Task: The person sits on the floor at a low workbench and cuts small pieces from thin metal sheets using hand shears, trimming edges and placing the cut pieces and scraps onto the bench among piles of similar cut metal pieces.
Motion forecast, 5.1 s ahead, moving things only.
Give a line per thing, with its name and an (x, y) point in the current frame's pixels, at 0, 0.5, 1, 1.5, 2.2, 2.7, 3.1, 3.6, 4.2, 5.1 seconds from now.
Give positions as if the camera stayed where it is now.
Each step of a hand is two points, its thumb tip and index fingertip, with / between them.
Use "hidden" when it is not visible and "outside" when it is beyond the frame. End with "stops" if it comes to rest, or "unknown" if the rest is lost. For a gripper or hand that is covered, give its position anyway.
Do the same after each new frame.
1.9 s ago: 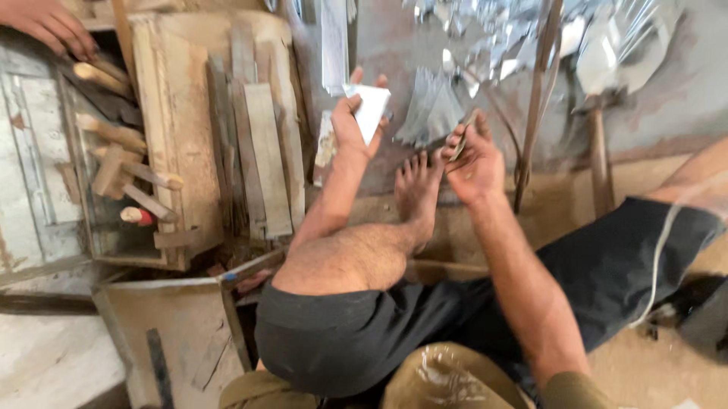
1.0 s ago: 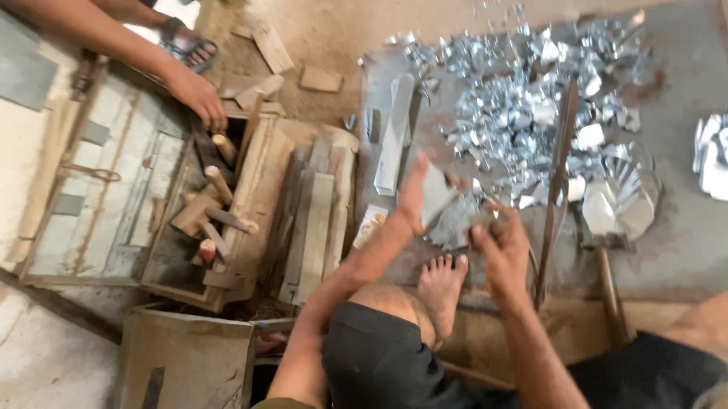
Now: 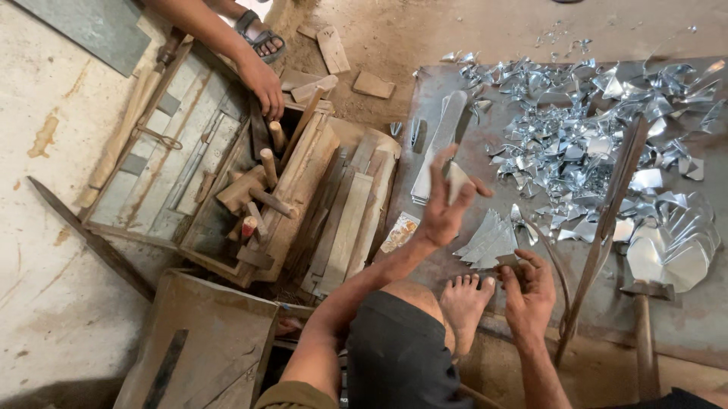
small flat metal marking gauge: (512, 266) (574, 322) (522, 264) (508, 260) (510, 243) (517, 316) (495, 320) (465, 326) (494, 275) (516, 315)
triangular sheet metal piece: (457, 182) (460, 201) (485, 236) (489, 244) (483, 244) (461, 296) (457, 304) (455, 305) (462, 297) (508, 255)
left hand: (470, 183)/(455, 145) (442, 160)/(460, 146) (472, 210)/(488, 190) (472, 213)/(485, 199) (470, 206)/(478, 193) (473, 295)/(479, 280) (469, 287)/(479, 281) (462, 289)/(472, 285) (471, 281)/(483, 271) (458, 232)/(440, 211)
right hand: (507, 270)/(519, 253) (566, 291)/(623, 275) (517, 267)/(528, 257) (508, 266)/(508, 259) (513, 256)/(514, 247) (511, 317)/(523, 303) (476, 313)/(476, 303) (472, 334)/(471, 323) (502, 286)/(503, 275) (523, 325)/(527, 314)

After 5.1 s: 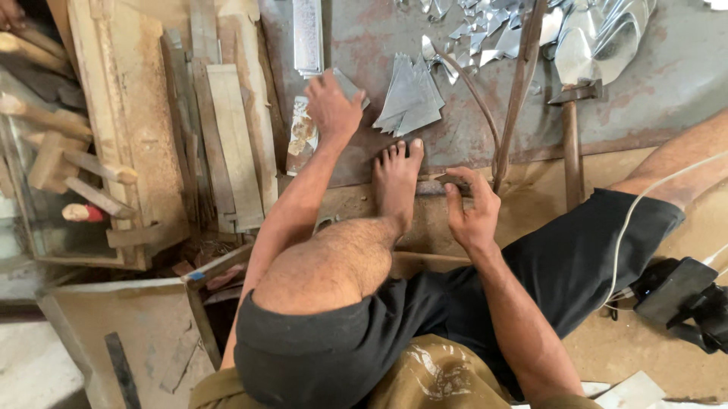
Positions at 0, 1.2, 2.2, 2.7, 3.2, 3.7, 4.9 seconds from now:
small flat metal marking gauge: (441, 176) hidden (420, 127) (395, 159) (403, 169) hidden (461, 179)
triangular sheet metal piece: (349, 91) (401, 116) (398, 112) (392, 111) (380, 203) (379, 201) (421, 108)
left hand: (363, 91)/(332, 72) (365, 92)/(383, 54) (360, 83)/(365, 39) (357, 77)/(370, 54) (388, 180)/(400, 159) (384, 176)/(396, 164) (355, 103)/(337, 78)
right hand: (450, 184)/(452, 171) (428, 146)/(425, 135) (426, 136)/(423, 126) (405, 168)/(403, 160) (414, 180)/(413, 173) (402, 202)/(399, 194) (448, 179)/(457, 163)

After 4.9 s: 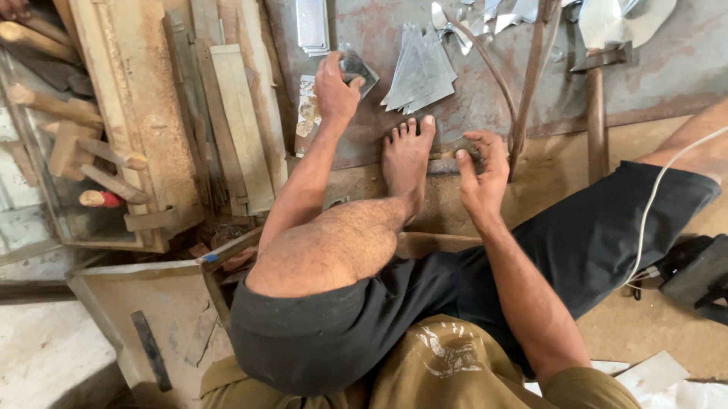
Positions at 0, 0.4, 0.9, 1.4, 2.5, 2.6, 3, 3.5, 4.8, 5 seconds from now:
small flat metal marking gauge: (474, 152) (447, 120) (432, 86) (394, 138) (412, 135) (413, 135) (466, 163) (472, 146) (435, 117) (433, 107)
triangular sheet metal piece: (358, 73) (390, 93) (405, 89) (395, 82) (386, 177) (388, 179) (405, 94) (418, 75) stops
triangular sheet metal piece: hidden (347, 72) (347, 72) (347, 72) (347, 72) (347, 72) (347, 72) (352, 67) (309, 115) (344, 138)
left hand: (363, 78)/(343, 51) (375, 66)/(382, 25) (363, 58)/(381, 13) (347, 56)/(362, 13) (400, 152)/(410, 130) (394, 153)/(406, 139) (397, 71)/(395, 51) (365, 79)/(336, 42) (348, 91)/(357, 70) (374, 87)/(379, 70)
right hand: (461, 153)/(470, 135) (440, 123)/(447, 103) (436, 113)/(432, 103) (420, 124)/(414, 117) (419, 170)/(413, 170) (422, 155)/(422, 157) (458, 166)/(461, 156) (469, 146)/(478, 129) (424, 119)/(431, 95) (410, 105)/(425, 80)

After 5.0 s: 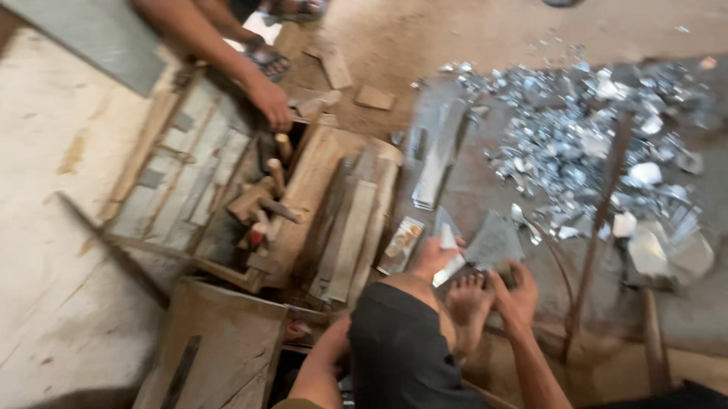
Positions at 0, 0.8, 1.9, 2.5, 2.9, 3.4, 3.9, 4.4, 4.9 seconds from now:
small flat metal marking gauge: (505, 274) (482, 193) (498, 275) (496, 254) (469, 265) (500, 253) (518, 310) (496, 310) (470, 310)
triangular sheet metal piece: (448, 254) (455, 200) (492, 249) (478, 240) (465, 222) (449, 201) (466, 263) (460, 301) (461, 301)
left hand: (464, 244)/(470, 235) (455, 184)/(455, 170) (469, 224)/(486, 219) (448, 212)/(475, 209) (439, 196)/(464, 197) (420, 179)/(453, 172) (484, 261)/(486, 238) (467, 287)/(472, 283) (466, 288)/(474, 285)
right hand: (487, 266)/(502, 254) (485, 192)/(489, 182) (502, 281)/(506, 270) (497, 266)/(499, 256) (479, 261)/(488, 242) (501, 252)/(556, 225) (515, 310)/(525, 295) (483, 304)/(483, 299) (484, 307)/(480, 297)

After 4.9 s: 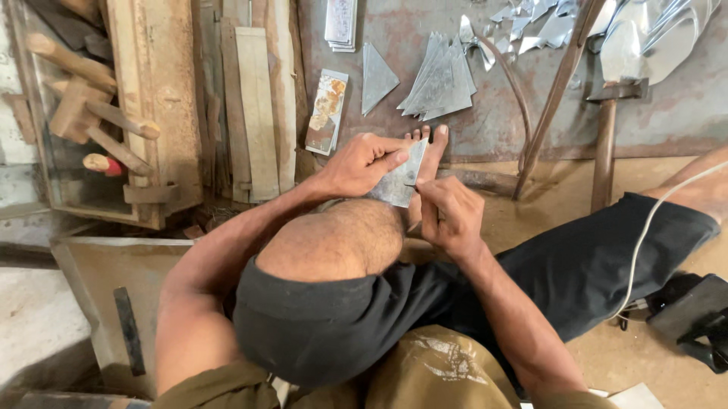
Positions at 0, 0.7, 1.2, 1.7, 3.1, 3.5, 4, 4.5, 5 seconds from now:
small flat metal marking gauge: (414, 186) (409, 205) (503, 180) (489, 174) (485, 162) (483, 159) (475, 152) (466, 114) (425, 130)
triangular sheet metal piece: (402, 177) (397, 175) (444, 85) stops
triangular sheet metal piece: (378, 78) (378, 78) (378, 78) (381, 70) (360, 62) (358, 69) (354, 79) (416, 105) (439, 99)
left hand: (406, 156)/(415, 147) (401, 149)/(409, 153) (402, 88)/(369, 56) (381, 89)/(360, 55) (378, 70)/(351, 44) (376, 61)/(367, 39) (366, 51)/(382, 23) (387, 50)/(427, 41) (382, 49)/(422, 26)
right hand: (429, 177)/(423, 170) (420, 203)/(415, 198) (493, 174)/(503, 161) (482, 170)/(493, 155) (476, 157)/(486, 138) (473, 156)/(483, 138) (465, 152)/(473, 133) (460, 125)/(477, 104) (443, 127)/(442, 115)

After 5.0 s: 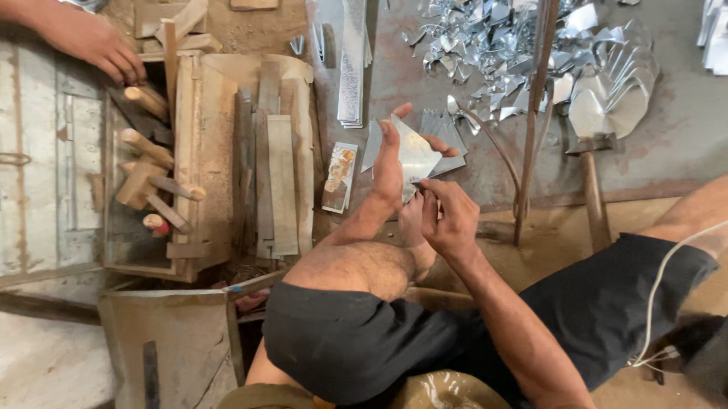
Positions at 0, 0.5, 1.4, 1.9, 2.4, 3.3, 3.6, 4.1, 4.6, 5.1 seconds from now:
small flat metal marking gauge: (420, 185) (440, 147) (488, 182) (434, 206) (422, 189) (407, 244) (453, 228) (472, 216) (466, 208) (457, 172)
triangular sheet metal piece: (414, 156) (416, 147) (396, 148) (410, 211) (410, 222) (405, 220) (421, 167) (440, 148) (440, 148) hidden
triangular sheet metal piece: (372, 143) (372, 143) (372, 143) (372, 143) (372, 143) (372, 143) (372, 143) (372, 143) (373, 138) (402, 146)
left hand: (380, 126)/(411, 108) (377, 117)/(406, 92) (359, 119)/(391, 118) (417, 210)/(421, 192) (413, 198)/(426, 185) (408, 199)/(414, 200) (417, 143)/(431, 143) (360, 101)/(368, 102) (377, 137)/(362, 113) (406, 125)/(418, 98)
right hand: (435, 182)/(432, 172) (445, 160)/(443, 149) (505, 158)/(509, 143) (440, 209)/(442, 193) (430, 199)/(428, 186) (419, 241)/(412, 236) (452, 227)/(453, 217) (466, 217)/(471, 199) (457, 212)/(461, 194) (451, 176)/(459, 157)

